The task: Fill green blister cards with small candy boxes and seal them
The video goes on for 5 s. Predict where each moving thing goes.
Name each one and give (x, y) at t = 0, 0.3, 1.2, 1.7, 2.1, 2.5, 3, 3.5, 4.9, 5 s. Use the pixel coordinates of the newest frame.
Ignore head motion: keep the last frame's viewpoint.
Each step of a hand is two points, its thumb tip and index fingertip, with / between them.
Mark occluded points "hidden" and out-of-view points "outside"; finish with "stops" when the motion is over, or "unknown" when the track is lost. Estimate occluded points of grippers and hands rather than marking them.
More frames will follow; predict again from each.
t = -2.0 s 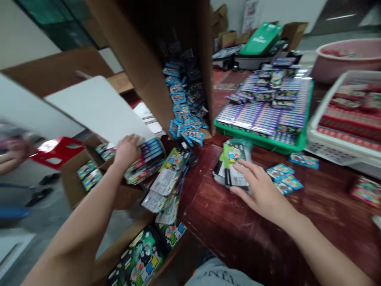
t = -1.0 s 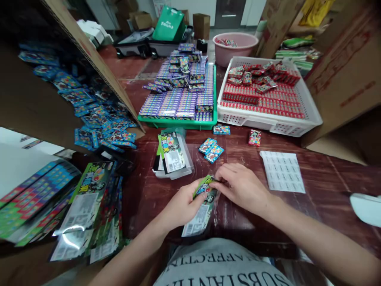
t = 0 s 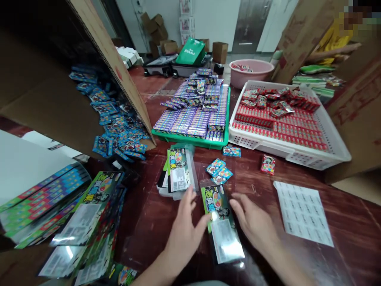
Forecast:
green blister card pack: (221, 222) (221, 222) (221, 222) (221, 222) (221, 222) (225, 221) (230, 224) (234, 223) (230, 225) (230, 225)
blue candy packets: (223, 176) (223, 176) (232, 170) (254, 199) (258, 214) (258, 217) (291, 264) (275, 242) hidden hidden
purple candy box: hidden (213, 126) (254, 188) (281, 228) (277, 237) (277, 232) (319, 281) (292, 255) hidden hidden
left hand: (203, 211)/(192, 187) (153, 166)/(148, 154) (230, 183)/(245, 160) (257, 213)/(252, 185) (263, 228)/(244, 210) (228, 245)/(246, 216) (233, 247)/(241, 211) (243, 248)/(249, 215) (268, 179)/(272, 174) (271, 166)/(278, 160)
right hand: (231, 198)/(230, 196) (218, 132)/(217, 129) (259, 206)/(255, 188) (278, 240)/(281, 210) (272, 248)/(280, 220) (265, 249)/(279, 211) outside/(296, 244) (278, 264)/(272, 234) unknown

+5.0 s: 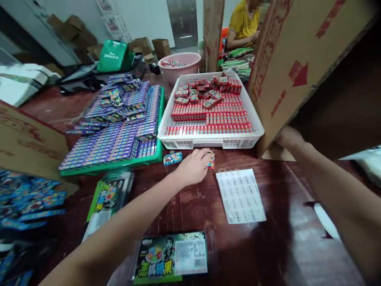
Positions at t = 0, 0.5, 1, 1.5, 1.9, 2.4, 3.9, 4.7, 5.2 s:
green blister card pack: (171, 257) (171, 257) (171, 257) (179, 254) (182, 268) (185, 264) (206, 241) outside outside
red candy box: (210, 160) (214, 217) (246, 267) (246, 274) (230, 277) (227, 272) hidden hidden hidden
green candy box: hidden (287, 228) (274, 270) outside outside outside hidden hidden hidden
left hand: (206, 170)/(212, 160) (212, 226)/(219, 203) outside/(253, 247) outside/(216, 236) outside/(204, 257) outside/(205, 252) (219, 273)/(199, 218) (194, 251)/(199, 240) (205, 243)/(204, 241)

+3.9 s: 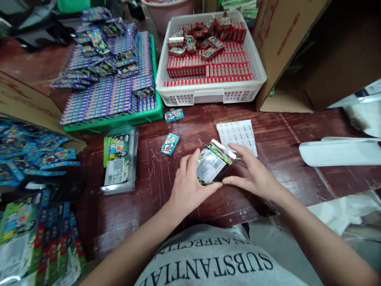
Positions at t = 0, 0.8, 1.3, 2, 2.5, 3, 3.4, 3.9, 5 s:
green blister card pack: (207, 168) (210, 194) (214, 195) (219, 191) (226, 183) (229, 183) (227, 186) (198, 186) (190, 202)
left hand: (218, 185)/(201, 150) (199, 171)/(202, 165) (208, 164)/(207, 164) (218, 163)/(218, 164) (231, 159)/(231, 160) (231, 162)/(233, 161) (230, 163)/(231, 162) (188, 164)/(179, 159) (179, 176)/(178, 173)
right hand: (225, 182)/(227, 147) (221, 175)/(217, 159) (222, 163)/(223, 163) (237, 136)/(231, 129) (235, 122)/(234, 125) (243, 157)/(230, 146) (239, 163)/(233, 133) (232, 171)/(248, 140) (204, 180)/(212, 153)

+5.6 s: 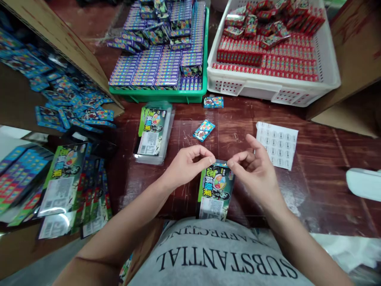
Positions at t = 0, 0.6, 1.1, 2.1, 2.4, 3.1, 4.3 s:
green blister card pack: (215, 191) (213, 195) (215, 198) (53, 180) hidden hidden hidden
stack of filled blister packs: (73, 191) (73, 191) (73, 191) (77, 205) (73, 212) (161, 226) (203, 203)
left hand: (215, 161)/(213, 163) (212, 173)/(210, 170) (215, 168)/(216, 169) unknown
right hand: (230, 163)/(245, 137) (233, 170)/(245, 135) (225, 175)/(227, 172) (52, 143)/(58, 141) (45, 182)/(38, 183) (152, 216)/(158, 207) (245, 210)/(230, 166)

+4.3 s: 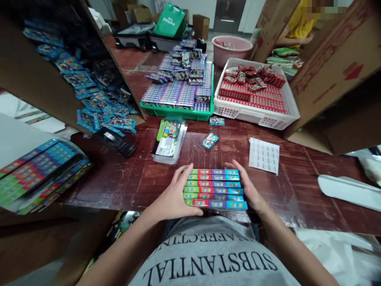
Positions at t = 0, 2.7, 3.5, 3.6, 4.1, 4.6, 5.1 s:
stack of filled blister packs: (214, 189) (199, 174) (274, 178) (234, 181) (205, 176) (201, 172) (205, 174)
green display box with white-lined lid: (42, 175) (114, 224) (210, 200) (211, 206) (210, 202) (207, 194) (209, 193)
left hand: (201, 210)/(194, 163) (113, 194)/(114, 202) (220, 185)/(206, 180) (208, 194)/(208, 192) (179, 216)/(178, 201) (170, 186)/(162, 164) (197, 185)/(195, 162)
right hand: (248, 187)/(234, 161) (210, 190)/(203, 152) (272, 199)/(308, 152) (236, 200)/(271, 158) (209, 190)/(201, 157) (200, 199)/(191, 156) (207, 187)/(208, 159)

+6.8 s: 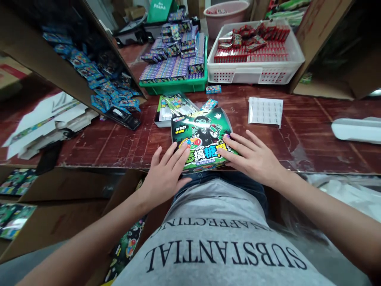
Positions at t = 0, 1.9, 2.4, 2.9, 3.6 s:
left hand: (189, 173)/(193, 149) (138, 111)/(139, 98) (118, 121)/(127, 107) (122, 126)/(124, 108) (138, 117)/(139, 98)

